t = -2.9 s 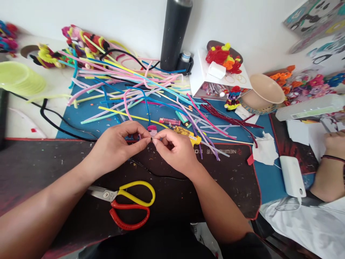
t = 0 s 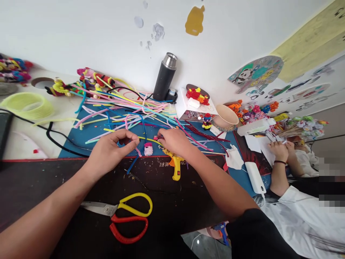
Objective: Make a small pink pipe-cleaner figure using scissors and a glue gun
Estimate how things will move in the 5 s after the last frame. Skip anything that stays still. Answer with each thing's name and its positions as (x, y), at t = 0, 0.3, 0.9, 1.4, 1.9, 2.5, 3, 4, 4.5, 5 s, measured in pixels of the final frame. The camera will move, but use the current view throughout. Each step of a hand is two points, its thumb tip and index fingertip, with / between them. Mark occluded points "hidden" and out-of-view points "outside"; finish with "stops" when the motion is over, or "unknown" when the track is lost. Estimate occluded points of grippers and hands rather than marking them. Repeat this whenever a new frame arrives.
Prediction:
pink lighter: (158, 137) (161, 134) (145, 174) (147, 166) (147, 157) (151, 152) (150, 150) (148, 151) (149, 150) (154, 153)
left hand: (141, 140)/(136, 143) (141, 140)/(136, 143) (145, 144)/(138, 141) (145, 145)/(140, 142) (144, 144)/(139, 144) (146, 146)/(142, 147) stops
right hand: (159, 139)/(159, 138) (157, 137)/(161, 135) (135, 172)/(145, 165) (140, 161)/(143, 159) (138, 155)/(146, 164) (141, 151)/(155, 161) (143, 152)/(155, 159) (141, 152)/(154, 160) (142, 152)/(154, 159) (142, 156)/(155, 161)

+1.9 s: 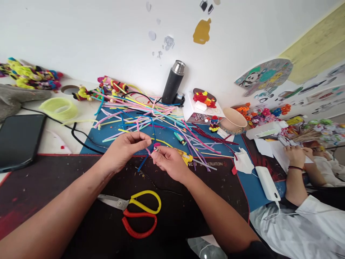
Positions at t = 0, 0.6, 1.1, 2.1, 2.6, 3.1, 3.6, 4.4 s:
pink lighter: (157, 154) (160, 150) (160, 149) (158, 150) (159, 149) (164, 151) (169, 146) (169, 145)
short pink pipe-cleaner piece: (148, 150) (150, 152) (150, 152) (150, 152) (151, 152) (152, 151) (157, 149) (158, 149)
left hand: (155, 143)/(150, 143) (157, 144)/(152, 146) (157, 144)/(152, 147) (156, 145)/(153, 148) (156, 145)/(153, 148) (156, 145)/(153, 148) (158, 148)/(154, 151) (160, 149)/(155, 151)
right hand: (150, 151)/(156, 162) (151, 149)/(164, 159) (153, 150)/(164, 158) (151, 151)/(163, 159) (152, 150)/(163, 158) (153, 154)/(164, 159) (159, 147)/(160, 150) (159, 147)/(162, 151)

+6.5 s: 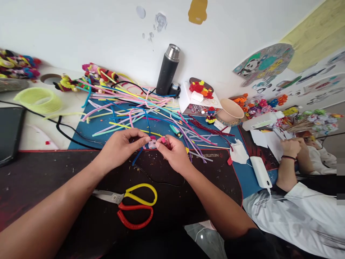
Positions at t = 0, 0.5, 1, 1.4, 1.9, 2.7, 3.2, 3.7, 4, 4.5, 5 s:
pink lighter: (164, 141) (168, 137) (167, 140) (165, 142) (164, 143) (164, 145) (152, 170) (160, 174) stops
short pink pipe-cleaner piece: (152, 142) (144, 145) (150, 143) (154, 143) (155, 145) (153, 145) (150, 144) (150, 144) (150, 144) (154, 147) (148, 144)
left hand: (154, 139)/(148, 142) (154, 134)/(148, 138) (152, 139)/(149, 140) (153, 141)/(151, 143) (157, 143)/(153, 145) (154, 144)/(151, 146) (153, 142)/(150, 144) (153, 142)/(149, 144) (152, 142)/(149, 144) (157, 146)/(152, 148) (152, 142)/(149, 142)
right hand: (154, 142)/(159, 147) (161, 140)/(164, 143) (160, 142)/(162, 146) (158, 143)/(161, 147) (158, 144)/(161, 148) (158, 147)/(160, 151) (149, 173)/(149, 170) (179, 161)/(181, 166) (175, 161)/(182, 164) (181, 157)/(185, 163) (191, 154)/(186, 160)

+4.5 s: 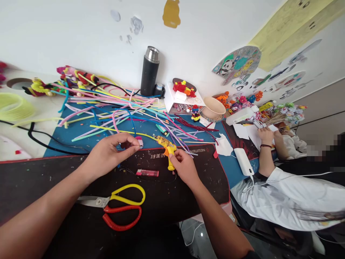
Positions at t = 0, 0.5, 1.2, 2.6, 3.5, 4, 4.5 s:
yellow hot glue gun: (169, 149) (174, 147) (170, 139) (163, 142) stops
right hand: (168, 154)/(173, 160) (176, 150)/(172, 156) (168, 144)/(163, 151) (156, 148)/(162, 162) stops

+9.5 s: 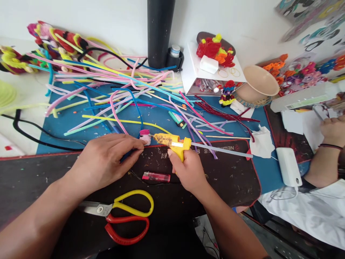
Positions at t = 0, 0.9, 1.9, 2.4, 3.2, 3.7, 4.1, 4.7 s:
yellow hot glue gun: (176, 144) (176, 144) (192, 148) (191, 146) (183, 149) (184, 146) stops
short pink pipe-cleaner piece: (144, 144) (144, 144) (143, 145) (144, 145) (142, 144) (140, 146) (140, 145) (136, 145)
left hand: (140, 148)/(144, 150) (141, 149)/(144, 150) (140, 151)/(144, 149) (142, 151)/(144, 147) (141, 152)/(143, 148) (137, 153)/(142, 150) (134, 153)/(140, 150) (133, 146)/(134, 146)
right hand: (168, 150)/(174, 163) (169, 150)/(174, 162) (183, 147)/(177, 155) (194, 138)/(181, 146) (183, 150)/(187, 163) (154, 155)/(156, 142) (146, 148)/(146, 128) (142, 146)/(146, 132)

